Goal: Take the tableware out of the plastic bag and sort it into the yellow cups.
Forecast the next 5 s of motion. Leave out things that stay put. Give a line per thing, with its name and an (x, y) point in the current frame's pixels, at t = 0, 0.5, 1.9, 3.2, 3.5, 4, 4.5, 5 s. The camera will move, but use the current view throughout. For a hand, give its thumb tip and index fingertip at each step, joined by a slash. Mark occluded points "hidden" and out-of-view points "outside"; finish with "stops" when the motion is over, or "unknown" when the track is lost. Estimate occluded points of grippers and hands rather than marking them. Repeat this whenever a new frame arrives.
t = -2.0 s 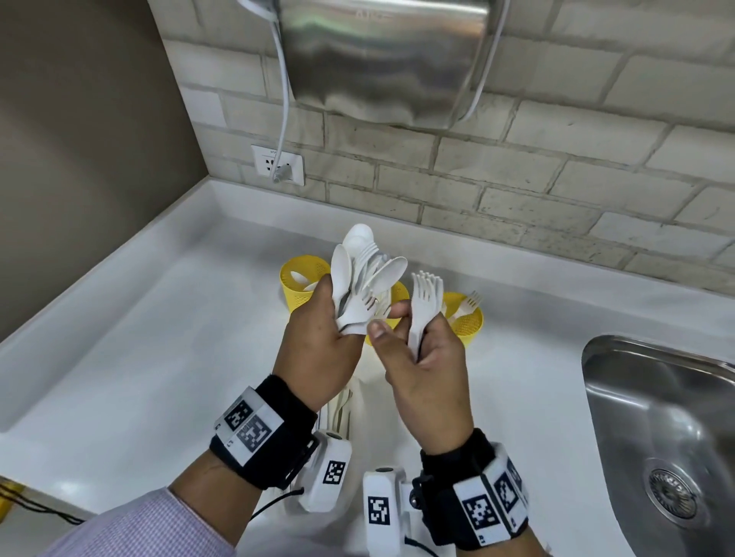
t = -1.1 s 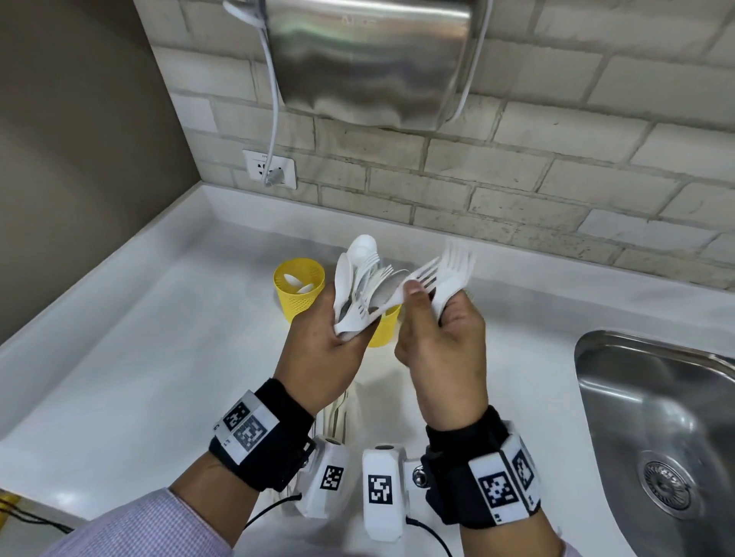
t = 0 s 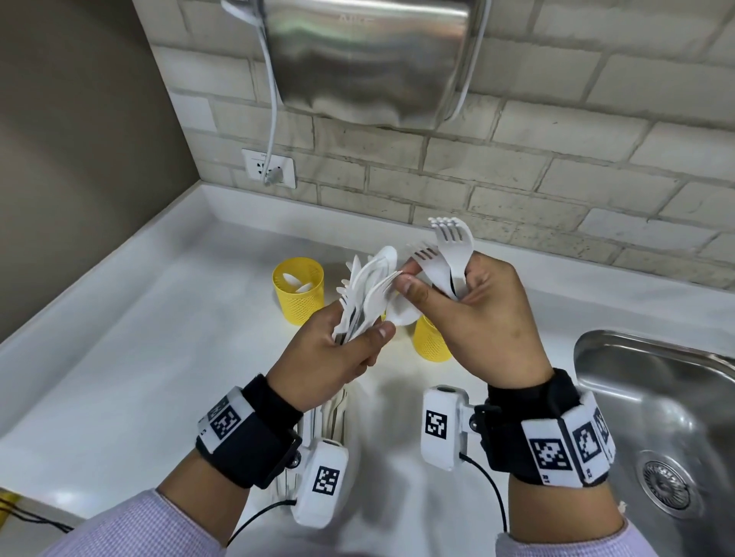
bunch of white plastic forks: (450, 258) (465, 253) (429, 281) (440, 250) (453, 238) (540, 264) (514, 288) (519, 239)
bunch of mixed white plastic cutlery: (365, 299) (374, 301) (352, 283) (353, 285) (358, 285) (347, 282) (337, 284) (333, 288)
left hand: (389, 326)/(376, 337) (393, 329)/(391, 332) (367, 306)/(366, 265) (369, 302)/(362, 277) (365, 307)/(353, 291) (360, 297)/(359, 283) (370, 304)/(360, 320) (369, 291)/(369, 307)
right hand: (404, 278)/(408, 281) (410, 282)/(417, 294) (375, 287)/(377, 282) (381, 264)/(385, 273) (398, 256)/(392, 270) (508, 240)/(518, 272) (502, 259)/(496, 263) (466, 209)/(458, 234)

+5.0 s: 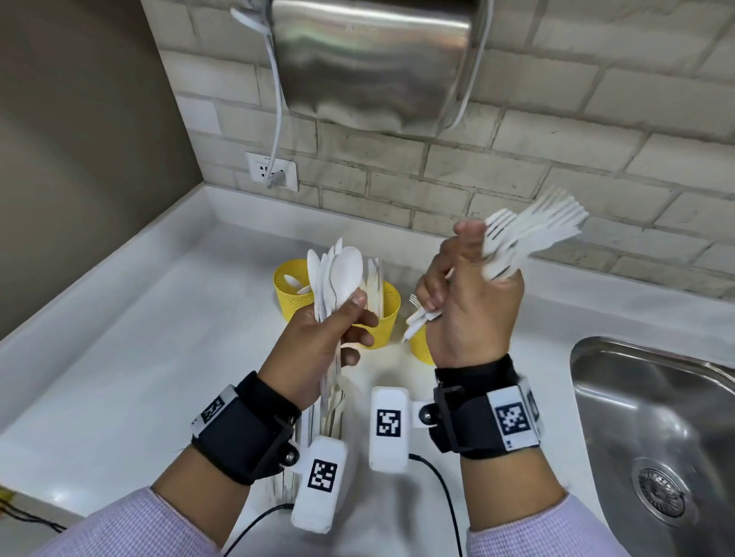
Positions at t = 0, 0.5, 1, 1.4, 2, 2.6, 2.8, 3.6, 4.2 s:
bunch of white plastic forks: (517, 243) (396, 260) (411, 275) (520, 264) (473, 271) (458, 303) (455, 306) hidden hidden
bunch of mixed white plastic cutlery: (334, 289) (321, 301) (331, 302) (353, 295) (349, 293) (354, 293) (356, 295) (352, 291) (357, 290)
bunch of white plastic spoons: hidden hidden hidden hidden hidden hidden hidden (386, 273) (453, 249)
left hand: (369, 293)/(369, 308) (352, 291)/(373, 296) (360, 297)/(380, 301) (378, 303)/(386, 312) (373, 303)/(378, 321) (377, 305)/(382, 321) (380, 308)/(377, 334) (369, 288)/(372, 316) (374, 292)/(383, 321)
right hand: (465, 213)/(458, 238) (339, 279)/(359, 275) (359, 281)/(374, 298) (499, 240)/(478, 276) (452, 263)/(457, 293) (435, 297)/(455, 303) (430, 305)/(461, 292) (387, 275)/(381, 293) (432, 250)/(429, 260)

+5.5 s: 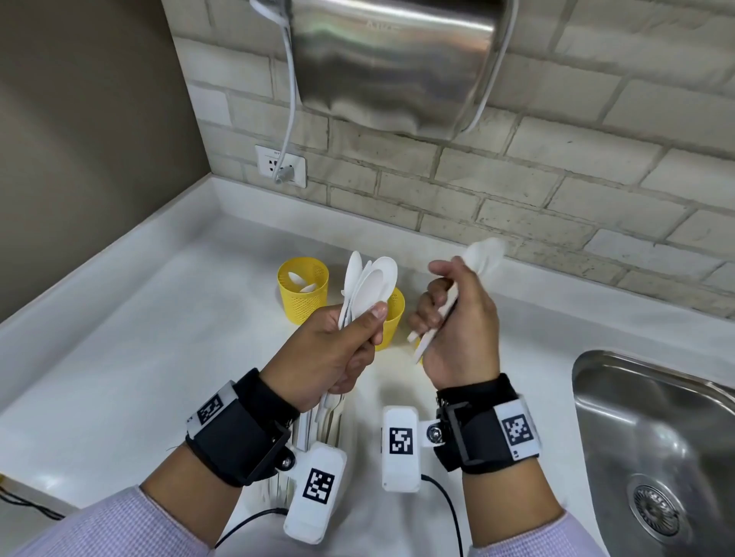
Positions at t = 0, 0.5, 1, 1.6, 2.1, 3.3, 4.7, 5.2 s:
bunch of white plastic spoons: (469, 276) (436, 277) (452, 279) (413, 281) (395, 280) (404, 269) (414, 265) (391, 278)
white plastic knife: hidden hidden hidden hidden hidden (366, 284) (381, 316) (387, 339)
left hand: (381, 304)/(373, 341) (384, 310)/(380, 342) (377, 306)/(383, 324) (381, 294)/(389, 320) (377, 294)/(374, 323) (361, 298)/(366, 318) (381, 325)/(390, 345) (396, 339)/(391, 361)
right hand: (447, 261)/(436, 272) (380, 282)/(387, 290) (400, 275)/(407, 290) (404, 264)/(358, 293) (402, 272)/(378, 291) (364, 277)/(381, 273) (407, 261)/(386, 268) (390, 267)/(362, 278)

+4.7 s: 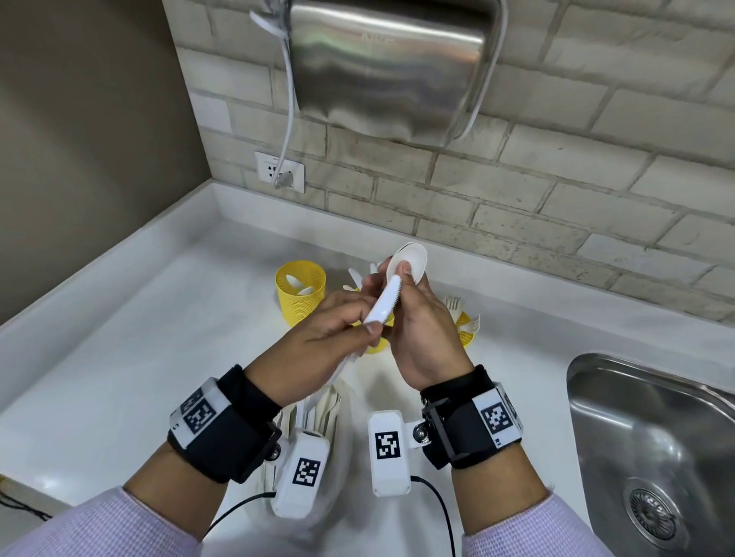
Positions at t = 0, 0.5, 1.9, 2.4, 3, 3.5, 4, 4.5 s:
bunch of white plastic spoons: (407, 266) (383, 278) (385, 296) (349, 292) (287, 216) (299, 247) (303, 271) (303, 271)
white plastic knife: (374, 316) (380, 338) (401, 290) (378, 296) (421, 274) (397, 287) (379, 287) hidden
left hand: (374, 325)/(383, 344) (389, 338)/(384, 359) (380, 329)/(387, 323) (352, 319)/(352, 322) (302, 225)/(295, 223) (308, 261)/(298, 263) (312, 230)/(294, 206) (302, 303)/(300, 290)
right hand: (400, 263)/(380, 270) (384, 268)/(357, 279) (373, 282)/(374, 293) (340, 301)/(364, 286) (449, 253)/(441, 258) (411, 275)/(412, 281) (382, 294)/(390, 293) (379, 323)/(378, 312)

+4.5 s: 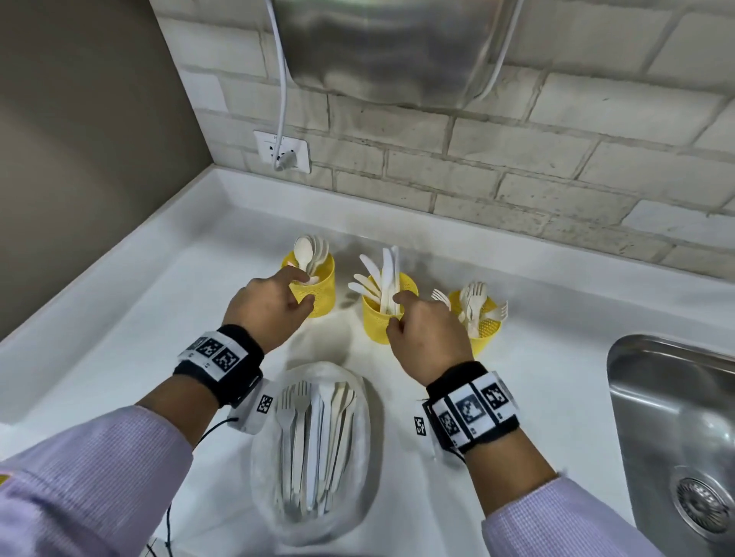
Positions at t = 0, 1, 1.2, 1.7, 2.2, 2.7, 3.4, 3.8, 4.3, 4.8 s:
large bundle of white plastic cutlery: (314, 441) (314, 441) (314, 441) (314, 441) (314, 441) (314, 441) (246, 427) (242, 434) (230, 432) (236, 433)
clear plastic bag: (311, 453) (311, 453) (311, 453) (311, 453) (305, 455) (259, 457) (205, 461) (165, 480) (83, 529) outside
left hand: (310, 296)/(308, 282) (301, 295)/(301, 290) (301, 290)/(292, 281) (302, 499)/(289, 491) (263, 532)/(265, 519) (247, 508)/(231, 481) (262, 439)/(239, 445) (256, 444)/(238, 454) (258, 444)/(251, 447) (250, 445)/(263, 419)
right hand: (394, 315)/(394, 303) (390, 308)/(384, 309) (383, 306)/(378, 296) (325, 446)/(320, 452) (333, 471)/(333, 484) (311, 444)/(319, 452) (277, 424)/(308, 412) (278, 427)/(292, 437) (274, 427)/(281, 451) (274, 426)/(283, 437)

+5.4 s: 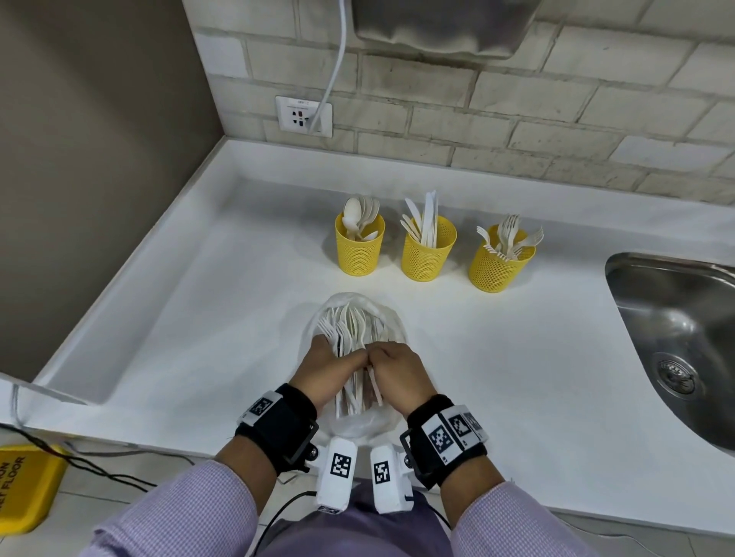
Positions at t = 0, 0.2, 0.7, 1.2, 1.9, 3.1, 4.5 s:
large bundle of white plastic cutlery: (351, 349) (349, 348) (366, 342) (357, 324) (387, 280) (419, 249) (391, 217)
left hand: (371, 355)/(347, 345) (375, 358)/(344, 344) (368, 372)/(375, 344) (382, 315)/(374, 317) (425, 343)/(430, 305) (483, 263)/(473, 270) (450, 218)/(444, 225)
right hand: (375, 353)/(372, 374) (369, 329)/(356, 355) (377, 277)/(377, 269) (406, 268)/(389, 256) (347, 363)/(355, 380) (488, 229)/(480, 249) (419, 278)/(424, 286)

